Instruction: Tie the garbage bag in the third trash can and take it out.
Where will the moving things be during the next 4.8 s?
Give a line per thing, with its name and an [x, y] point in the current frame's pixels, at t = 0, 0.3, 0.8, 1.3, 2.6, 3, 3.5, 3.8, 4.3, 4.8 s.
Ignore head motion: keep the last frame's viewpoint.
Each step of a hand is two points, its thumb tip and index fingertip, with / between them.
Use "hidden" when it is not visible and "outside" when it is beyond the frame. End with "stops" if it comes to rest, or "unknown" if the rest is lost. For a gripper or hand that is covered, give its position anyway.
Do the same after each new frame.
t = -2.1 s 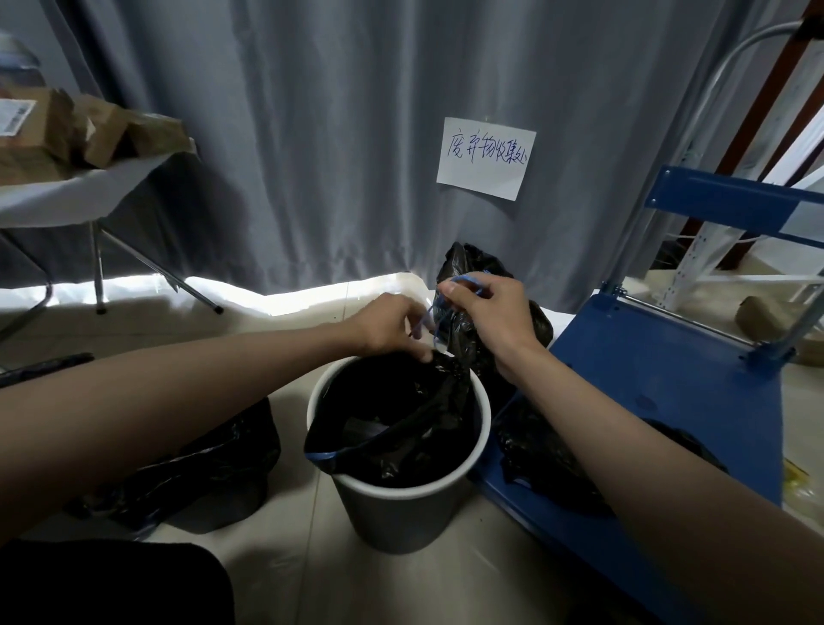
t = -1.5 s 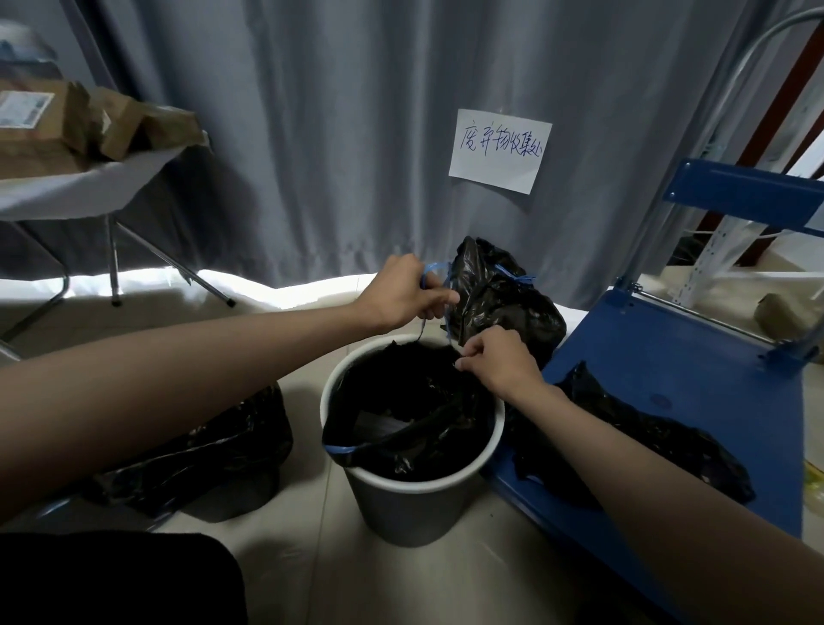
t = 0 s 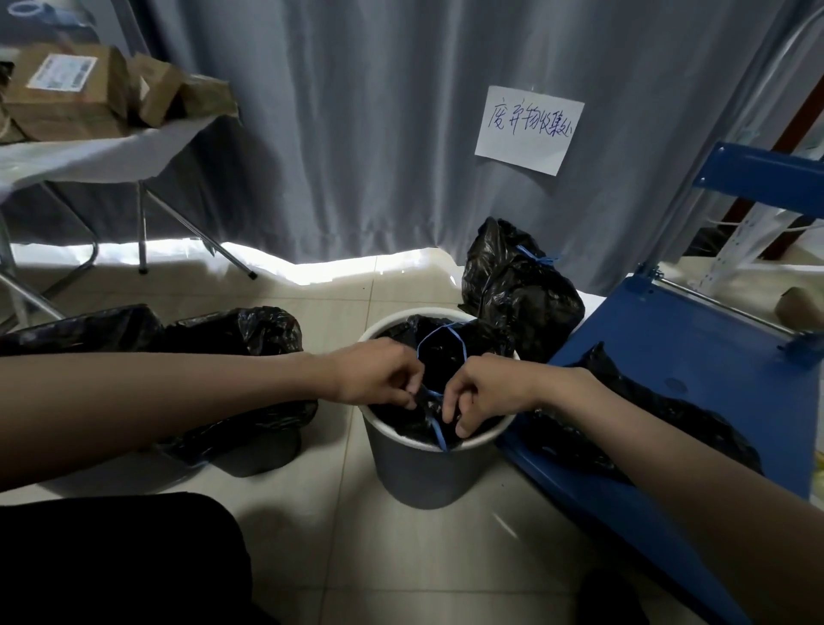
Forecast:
black garbage bag with blue drawstring: [435, 384] [435, 381] [440, 393] [454, 388] [444, 392] [443, 390] [451, 394] [449, 391] [448, 391] [441, 391]
left hand: [411, 403]/[407, 393] [410, 377]/[399, 373] [430, 386]/[417, 384] [416, 388]/[396, 373] [464, 298]/[464, 312] [438, 296]/[431, 310] [419, 360]/[416, 355] [398, 366]/[392, 357] [446, 347]/[431, 344] [437, 321]/[428, 326]
right hand: [453, 436]/[443, 421] [450, 425]/[453, 421] [426, 376]/[438, 386] [464, 313]/[462, 318] [439, 339]/[442, 345] [437, 344]/[434, 340] [451, 332]/[448, 338] [470, 306]/[471, 310] [442, 312]/[444, 305] [438, 379]/[453, 382]

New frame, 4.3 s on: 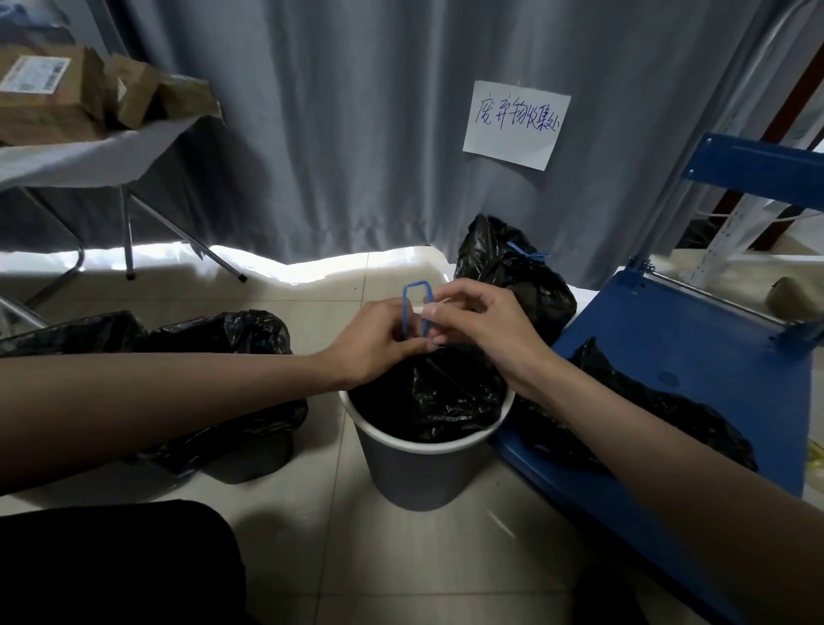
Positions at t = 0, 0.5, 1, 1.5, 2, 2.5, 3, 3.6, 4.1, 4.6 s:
left hand: [433, 347]/[417, 345] [423, 321]/[414, 327] [412, 340]/[409, 344] [402, 349]/[393, 355] [415, 297]/[401, 308] [464, 260]/[461, 261] [467, 256]/[463, 258] [427, 297]/[440, 298] [408, 296]/[405, 293] [457, 321]/[436, 311]
right hand: [427, 313]/[429, 305] [426, 380]/[442, 383] [452, 338]/[455, 345] [447, 333]/[445, 328] [461, 258]/[450, 268] [481, 271]/[488, 279] [454, 299]/[437, 295] [450, 280]/[430, 302] [465, 278]/[451, 296] [453, 282]/[446, 303]

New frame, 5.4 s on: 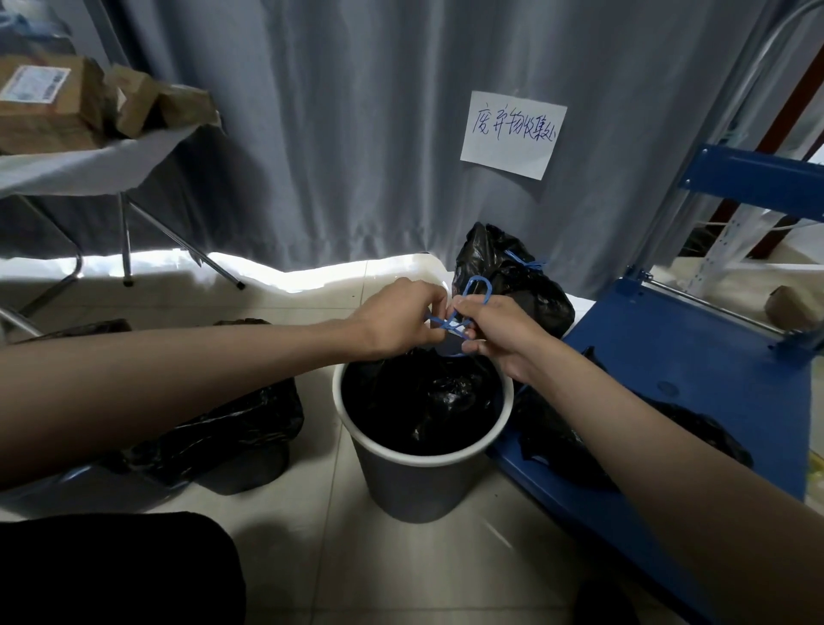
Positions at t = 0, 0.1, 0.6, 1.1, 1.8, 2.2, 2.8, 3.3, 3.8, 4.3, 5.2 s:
black garbage bag with blue drawstring: [429, 399] [428, 401] [429, 401] [423, 391] [418, 388] [416, 396] [415, 403] [420, 401] [418, 397] [412, 395] [418, 414]
left hand: [442, 334]/[436, 324] [441, 333]/[442, 317] [452, 341]/[444, 340] [443, 318]/[435, 333] [412, 300]/[405, 316] [372, 349]/[357, 357] [417, 379]/[408, 354] [416, 351]/[414, 340] [400, 341]/[398, 325] [424, 324]/[391, 329] [423, 393]/[420, 373]
right hand: [454, 301]/[444, 315] [449, 312]/[442, 320] [444, 323]/[444, 327] [432, 319]/[438, 329] [468, 307]/[464, 323] [512, 366]/[523, 382] [444, 372]/[449, 376] [430, 360]/[441, 362] [435, 357]/[438, 352] [432, 341]/[450, 361] [427, 359]/[424, 382]

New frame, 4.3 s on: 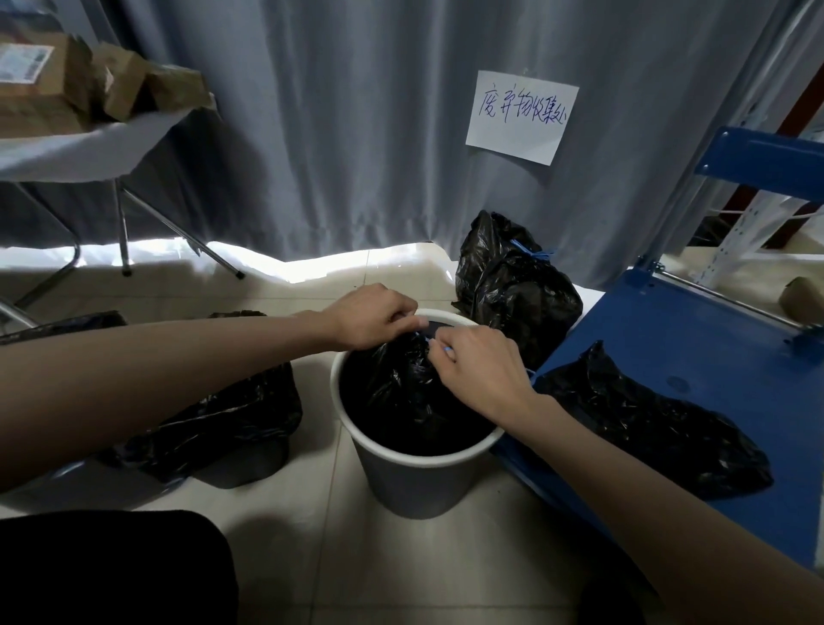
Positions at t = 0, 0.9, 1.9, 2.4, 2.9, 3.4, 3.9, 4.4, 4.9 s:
black garbage bag with blue drawstring: [412, 393] [419, 412] [415, 400] [416, 399] [416, 400] [419, 405] [424, 407] [417, 405] [412, 405]
left hand: [426, 318]/[390, 323] [424, 390]/[421, 369] [408, 346]/[409, 302] [402, 360]/[395, 357] [430, 360]/[424, 354] [438, 364]/[427, 365] [436, 356]/[433, 341] [431, 356]/[434, 363] [414, 345]/[420, 354]
right hand: [434, 337]/[453, 358] [429, 355]/[425, 379] [418, 343]/[406, 345] [447, 331]/[439, 331] [431, 335]/[427, 334] [442, 333]/[438, 345] [443, 343]/[447, 353] [449, 341]/[454, 319] [405, 364]/[427, 361]

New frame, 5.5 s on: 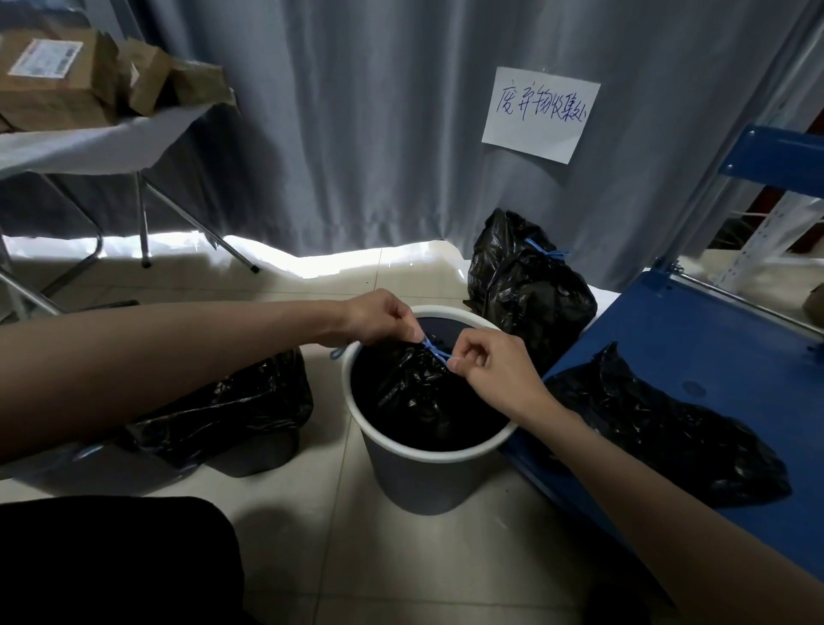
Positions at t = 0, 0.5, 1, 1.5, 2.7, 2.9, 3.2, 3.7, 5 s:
left hand: [419, 338]/[417, 341] [434, 332]/[426, 329] [423, 326]/[411, 324] [397, 332]/[383, 331] [428, 338]/[424, 329] [420, 328]/[421, 327] [429, 332]/[427, 322] [413, 312]/[416, 316] [433, 332]/[441, 329]
right hand: [451, 362]/[458, 368] [445, 383]/[457, 388] [451, 353]/[458, 359] [421, 322]/[419, 318] [436, 327]/[434, 322] [438, 324]/[438, 322] [435, 329]/[434, 324] [437, 324]/[437, 324] [442, 326]/[436, 330]

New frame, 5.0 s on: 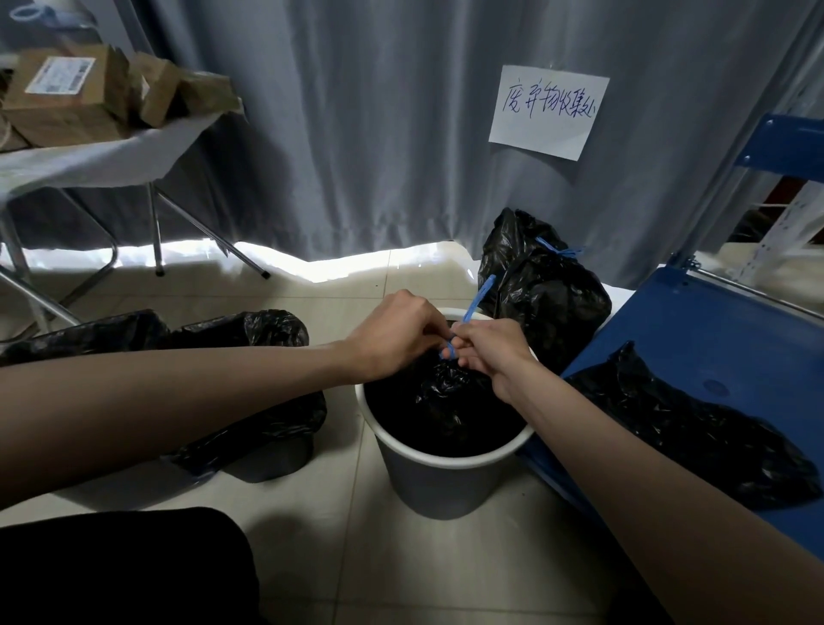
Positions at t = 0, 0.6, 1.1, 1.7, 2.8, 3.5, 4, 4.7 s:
black garbage bag with blue drawstring: [442, 402] [434, 397] [430, 400] [431, 400] [444, 396] [445, 397] [452, 358] [445, 375]
left hand: [446, 336]/[454, 332] [419, 344]/[425, 352] [415, 343]/[421, 356] [410, 320]/[422, 325] [428, 380]/[402, 369] [406, 373]/[396, 371] [396, 283]/[401, 286] [395, 328]/[393, 319]
right hand: [455, 330]/[449, 333] [434, 359]/[439, 342] [410, 355]/[431, 354] [422, 366]/[436, 372] [469, 371]/[470, 364] [477, 371]/[482, 365] [479, 301]/[478, 295] [482, 343]/[480, 336]

